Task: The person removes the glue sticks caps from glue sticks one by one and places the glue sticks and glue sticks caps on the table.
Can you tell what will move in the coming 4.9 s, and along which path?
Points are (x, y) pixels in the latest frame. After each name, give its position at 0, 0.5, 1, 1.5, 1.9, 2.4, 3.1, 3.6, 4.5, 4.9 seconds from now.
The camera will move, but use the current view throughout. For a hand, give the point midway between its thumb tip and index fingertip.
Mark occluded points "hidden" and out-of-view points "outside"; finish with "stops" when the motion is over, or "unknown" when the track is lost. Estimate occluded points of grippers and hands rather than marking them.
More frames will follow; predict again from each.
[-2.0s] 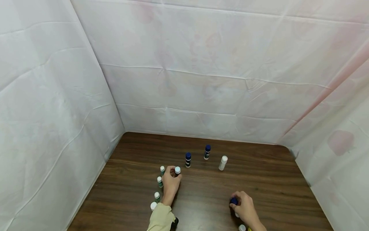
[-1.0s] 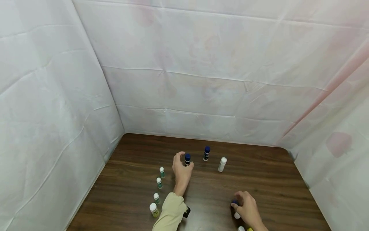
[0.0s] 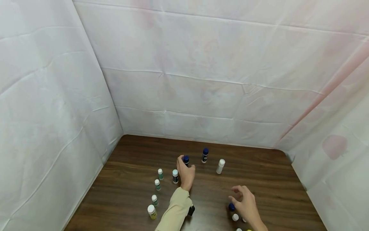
dark blue glue stick: (186, 164) (186, 164) (188, 165) (190, 165) (192, 168) (193, 172) (196, 176) (195, 179) (196, 182) (196, 183)
dark blue glue stick cap: (186, 158) (186, 159) (190, 159) (192, 160) (194, 163) (197, 168) (202, 172) (203, 175) (205, 178) (205, 179)
left hand: (187, 162) (187, 163) (189, 163) (192, 164) (194, 167) (195, 173) (199, 177) (200, 180) (200, 182) (200, 184)
right hand: (230, 196) (228, 197) (228, 194) (225, 187) (222, 184) (218, 181) (211, 177) (205, 178) (201, 181) (201, 183)

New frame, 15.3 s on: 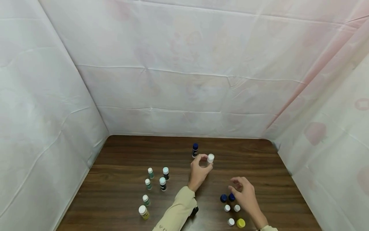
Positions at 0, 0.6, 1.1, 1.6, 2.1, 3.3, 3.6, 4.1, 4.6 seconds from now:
white glue stick: (209, 162) (211, 165) (208, 170) (204, 174) (199, 179) (191, 187) (191, 188) (189, 189) (185, 190)
translucent glue stick cap: (211, 157) (212, 161) (211, 165) (206, 170) (203, 175) (199, 182) (199, 183) (200, 180) (206, 177)
left hand: (210, 162) (212, 165) (209, 170) (205, 175) (201, 180) (196, 186) (195, 188) (192, 190) (187, 190)
right hand: (230, 186) (228, 180) (224, 176) (218, 174) (208, 177) (195, 186) (195, 187) (196, 184) (203, 181)

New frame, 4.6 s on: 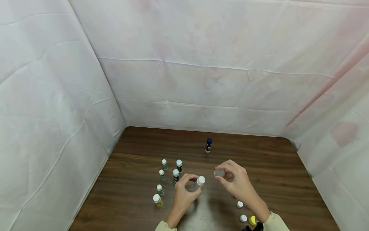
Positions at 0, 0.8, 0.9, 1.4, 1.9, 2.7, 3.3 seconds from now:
white glue stick: (198, 184) (186, 183) (184, 183) (181, 185) (178, 186) (179, 187) hidden
translucent glue stick cap: (219, 173) (227, 172) (228, 172) (232, 172) (236, 174) (243, 180) hidden
left hand: (200, 184) (186, 184) (184, 184) (181, 187) stops
right hand: (216, 176) (224, 175) (225, 175) (229, 175) (233, 177) (240, 181) unknown

